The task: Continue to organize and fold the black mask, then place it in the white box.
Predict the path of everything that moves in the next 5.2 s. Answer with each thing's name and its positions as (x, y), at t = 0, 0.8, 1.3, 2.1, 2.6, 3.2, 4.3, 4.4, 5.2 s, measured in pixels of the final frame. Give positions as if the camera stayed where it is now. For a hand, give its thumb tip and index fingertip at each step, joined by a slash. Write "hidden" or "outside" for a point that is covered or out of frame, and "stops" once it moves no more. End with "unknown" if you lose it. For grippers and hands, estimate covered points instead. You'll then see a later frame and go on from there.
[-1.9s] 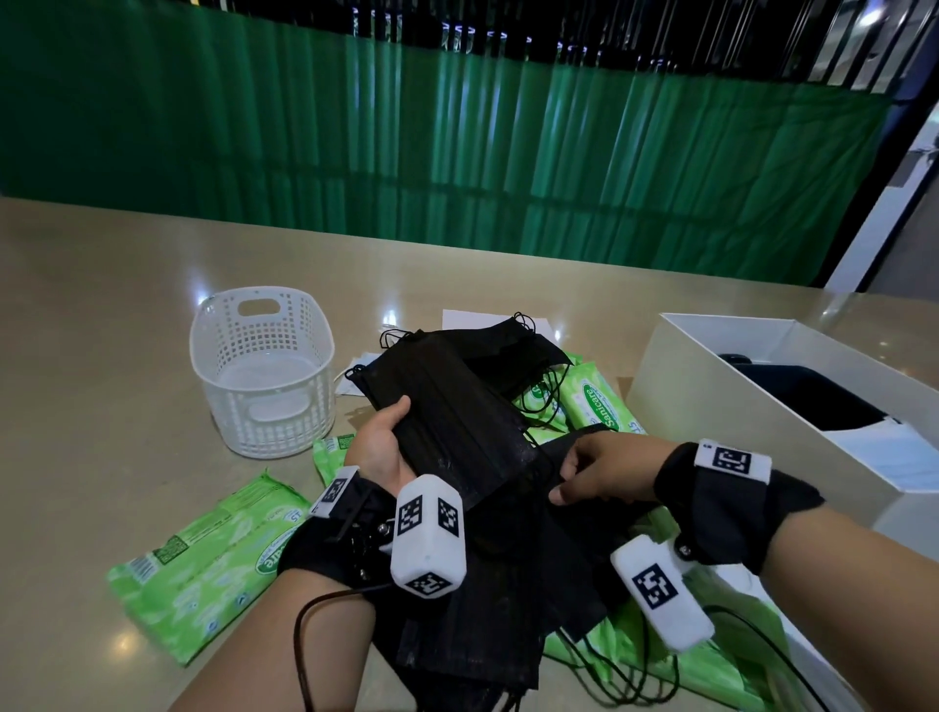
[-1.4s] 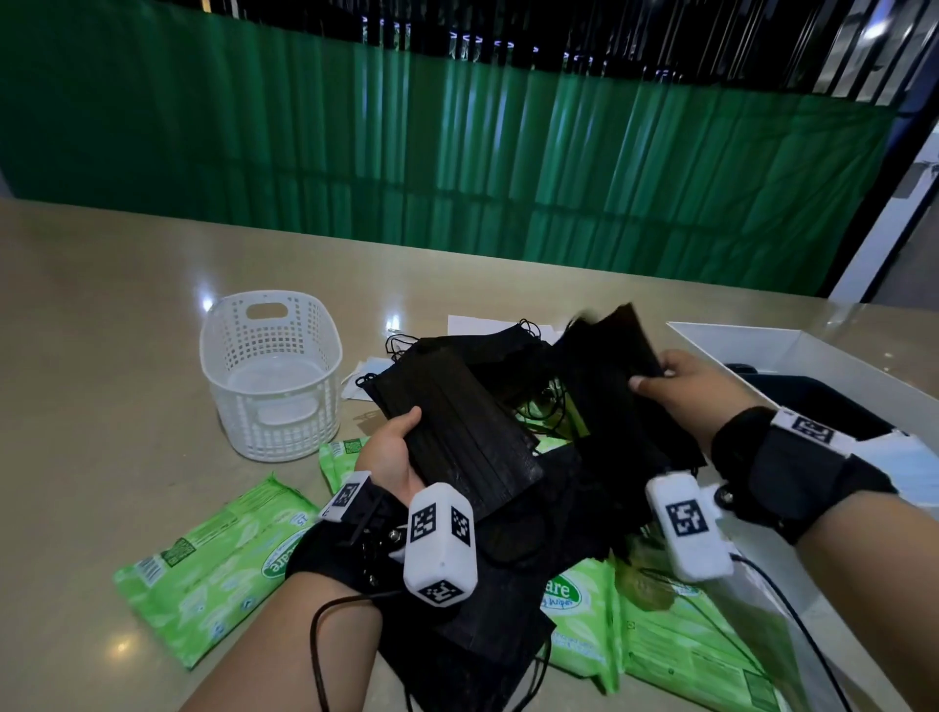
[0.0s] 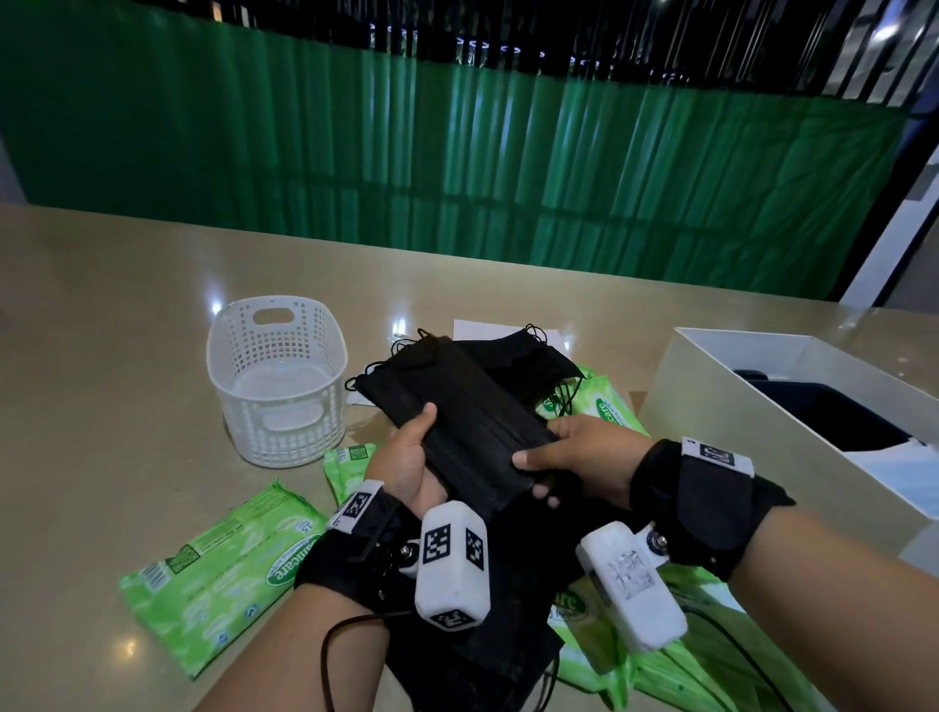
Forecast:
stack of black face masks: (458, 421) (542, 428) (516, 427) (776, 339) (864, 364) (838, 416) stops
stack of black face masks: hidden hidden hidden hidden hidden hidden (524, 524) (524, 524) (523, 473)
left hand: (438, 404)/(463, 399) (395, 391)/(412, 406) (399, 384)/(401, 367) (636, 345)/(650, 305) (785, 334)/(805, 321) (741, 313)/(748, 319) (494, 467)/(475, 471) (504, 487)/(475, 481) (508, 422)/(491, 419)
right hand: (509, 463)/(512, 462) (617, 414)/(622, 420) (617, 406)/(634, 404) outside/(927, 261) outside (911, 323)/(898, 343) (618, 518)/(647, 515) (623, 531)/(655, 525) (629, 518)/(642, 508)

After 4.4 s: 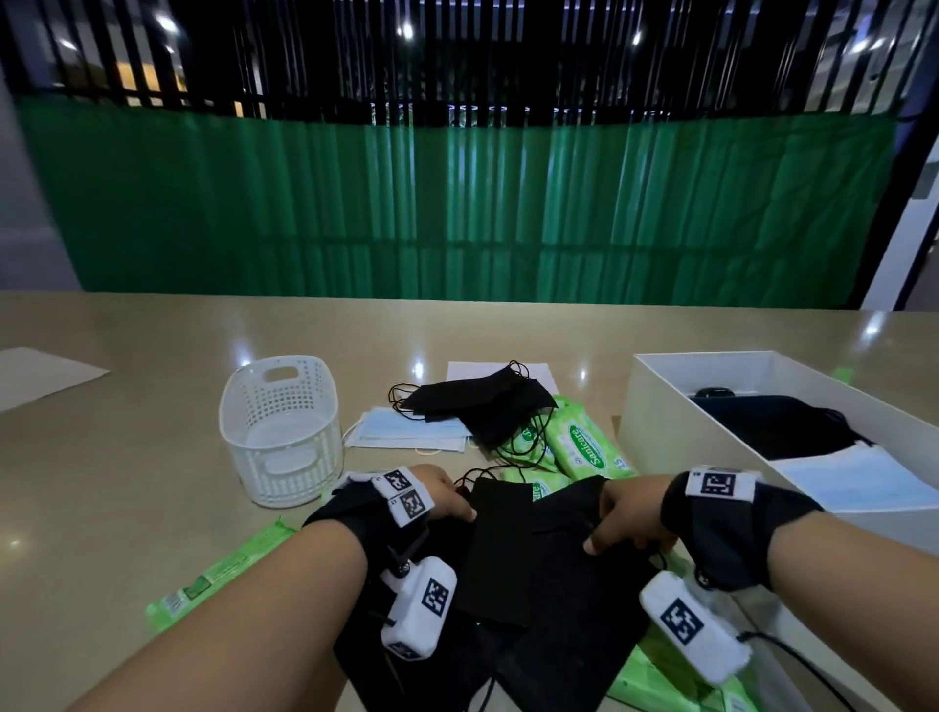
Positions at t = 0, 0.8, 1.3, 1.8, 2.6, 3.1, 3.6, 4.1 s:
stack of black face masks: (496, 549) (479, 496) (494, 348) (558, 494) (494, 451) (482, 436) (546, 506) (540, 522)
black face mask: (580, 592) (573, 593) (607, 499) (618, 501) hidden hidden hidden hidden
black face mask: hidden hidden hidden hidden (276, 692) (276, 692) (276, 692) (316, 643)
left hand: (477, 512)/(455, 509) (473, 453)/(457, 451) (473, 295)/(489, 283) (555, 438)/(538, 431) (478, 400)/(479, 379) (483, 389)/(493, 371) (407, 468)/(411, 465) (339, 590)/(320, 553)
right hand: (581, 545)/(611, 538) (590, 534)/(597, 522) (598, 388)/(610, 397) (585, 381)/(599, 388) (585, 411)/(591, 423) (510, 433)/(509, 422) (557, 466)/(538, 478) (555, 503)/(538, 495)

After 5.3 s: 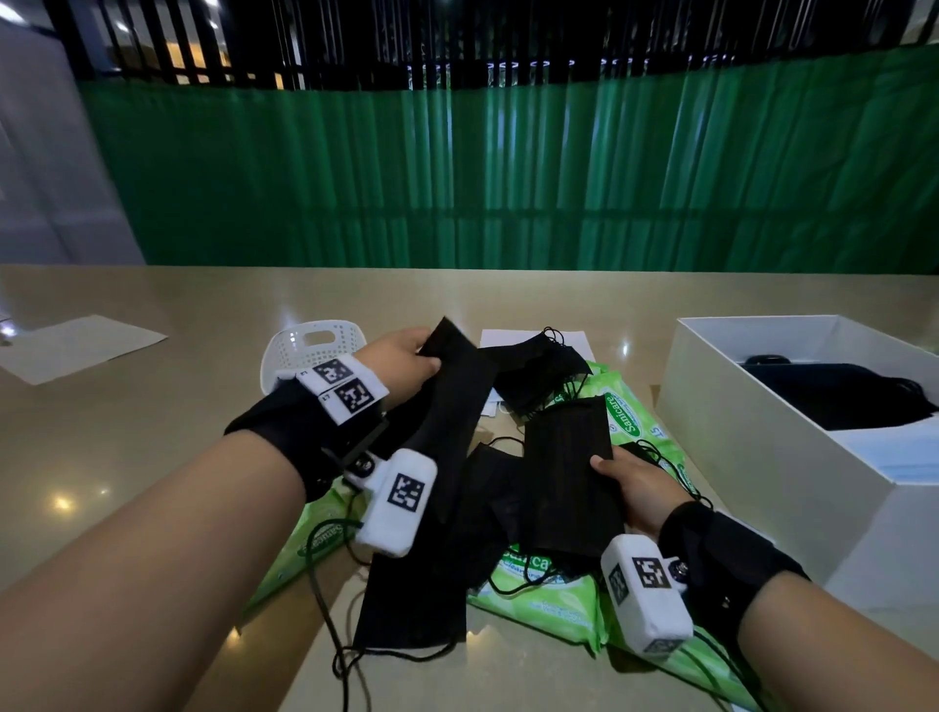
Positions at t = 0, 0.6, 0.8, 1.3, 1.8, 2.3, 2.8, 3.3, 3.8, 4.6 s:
stack of black face masks: (569, 477) (574, 454) (570, 465) (573, 471) (575, 472) (574, 471) (581, 464) (569, 467) (571, 477) (571, 479)
black face mask: (440, 411) (584, 442) hidden hidden hidden hidden hidden hidden hidden hidden
black face mask: (477, 514) (477, 514) (477, 514) (477, 514) (481, 515) (435, 427) (566, 427) hidden hidden hidden
black face mask: (414, 587) (414, 587) (414, 587) (414, 587) (414, 587) (414, 587) (414, 587) (414, 587) (414, 587) (414, 619)
left hand: (438, 358)/(456, 352) (536, 416)/(546, 393) (538, 421)/(544, 397) (422, 435)/(424, 437) (489, 497)/(466, 479) (444, 415)/(454, 404) (546, 419)/(559, 395) (561, 466)/(548, 434) (484, 457)/(482, 451) (426, 544)/(397, 523)
right hand: (589, 457)/(569, 446) (628, 417)/(573, 449) (585, 442)/(559, 448) (587, 455)/(575, 453) (589, 455)/(573, 454) (589, 453)/(575, 450) (607, 441)/(578, 453) (584, 449)/(560, 451) (582, 460)/(573, 458) (582, 458)/(569, 456)

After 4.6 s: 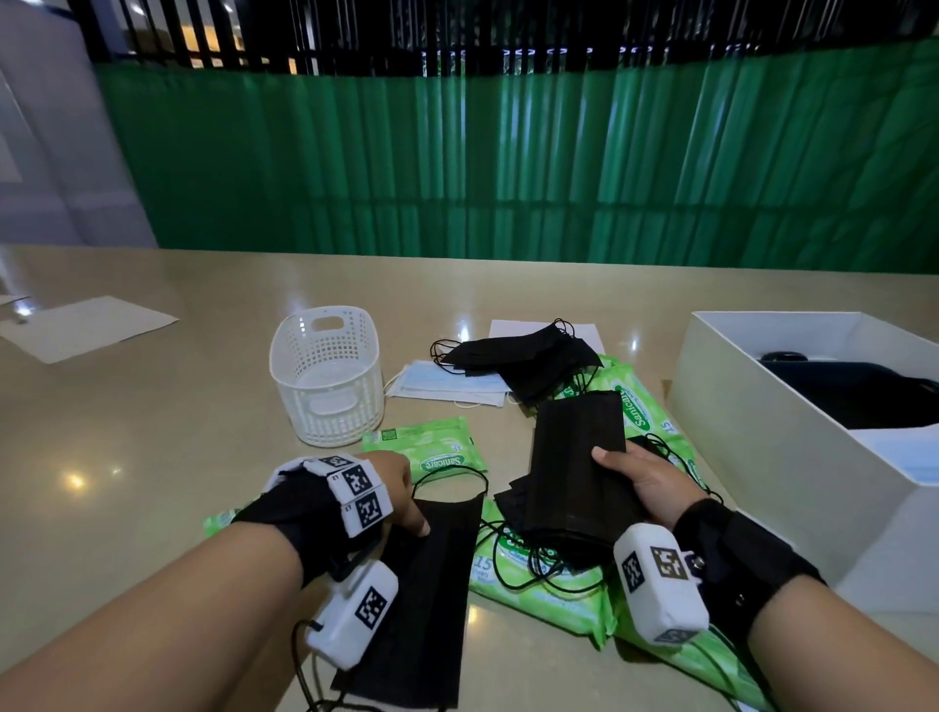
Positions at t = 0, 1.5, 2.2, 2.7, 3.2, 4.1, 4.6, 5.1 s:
stack of black face masks: (578, 470) (569, 464) (579, 456) (478, 404) (466, 388) (550, 379) (539, 390) (609, 320)
black face mask: (418, 602) (579, 444) hidden hidden hidden hidden hidden hidden
left hand: (431, 531)/(402, 509) (542, 392)/(545, 389) (511, 425)/(524, 435) (464, 374)/(494, 382) (435, 378)/(466, 374) (439, 380)/(445, 382) (415, 367)/(427, 357) (484, 312)/(499, 307)
right hand: (590, 450)/(578, 447) (581, 455)/(561, 445) (583, 434)/(563, 427) (475, 387)/(472, 376) (576, 376)/(582, 368) (620, 366)/(618, 367) (646, 350)/(653, 367) (793, 283)/(795, 264)

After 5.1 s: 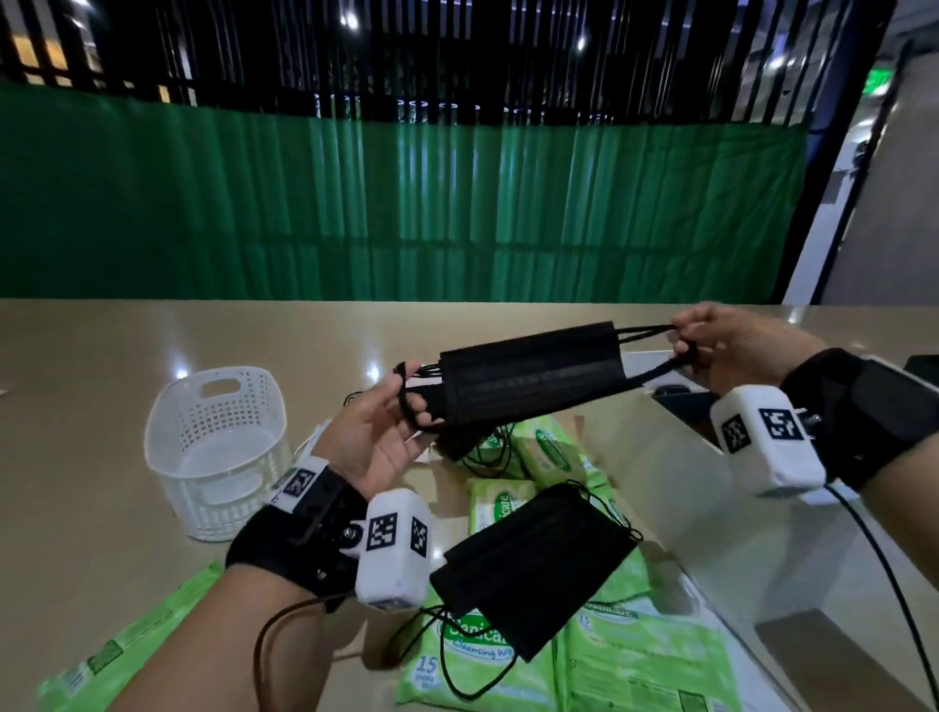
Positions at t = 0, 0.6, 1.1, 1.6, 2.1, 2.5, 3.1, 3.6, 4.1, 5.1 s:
stack of black face masks: (531, 374) (710, 390) (715, 414) stops
stack of black face masks: (537, 565) (537, 565) (537, 565) (537, 565) (537, 565) (531, 566) (492, 503) (507, 501) (395, 476) (407, 484)
left hand: (408, 375)/(422, 367) (661, 359)/(662, 355) (685, 364)/(692, 379) (566, 369)/(574, 375) (526, 515)/(510, 500) (513, 559)/(488, 516) (492, 530)/(480, 502) (478, 517)/(481, 495) (401, 486)/(421, 488) (393, 458)/(412, 444)
right hand: (680, 334)/(681, 319) (839, 332)/(842, 332) (791, 334)/(783, 354) (753, 276)/(740, 290) (590, 463)/(594, 472) (580, 532)/(598, 514) (553, 465)/(544, 462) (563, 432)/(582, 440) (462, 426)/(456, 434) (424, 480)/(428, 480)

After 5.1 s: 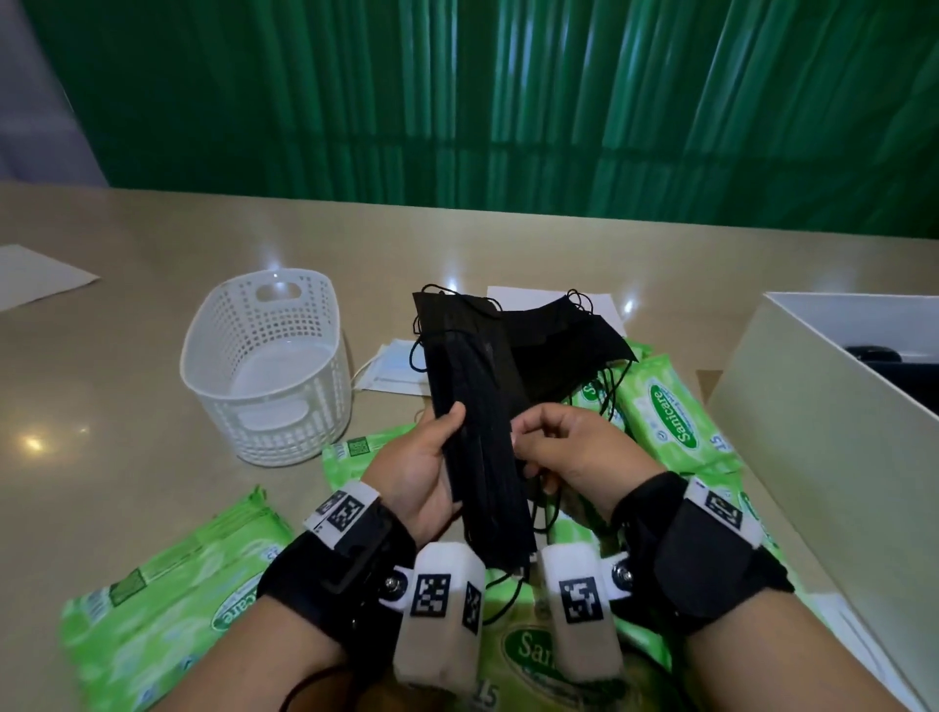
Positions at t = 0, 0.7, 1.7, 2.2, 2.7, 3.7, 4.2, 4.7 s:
stack of black face masks: (477, 433) (514, 390) (524, 497) (533, 442) (502, 443) (501, 462) (522, 438) (507, 420)
left hand: (461, 404)/(488, 389) (456, 401)/(495, 407) (511, 494)/(542, 462) (491, 450)/(504, 427) (447, 448)/(465, 421) (456, 456)/(464, 445) (423, 393)/(390, 421) (413, 371)/(417, 363)
right hand: (499, 438)/(504, 439) (584, 369)/(568, 360) (549, 374)/(546, 382) (631, 368)/(650, 360) (626, 363)/(617, 354) (580, 386)/(579, 343) (660, 353)/(670, 339) (654, 361)/(662, 378)

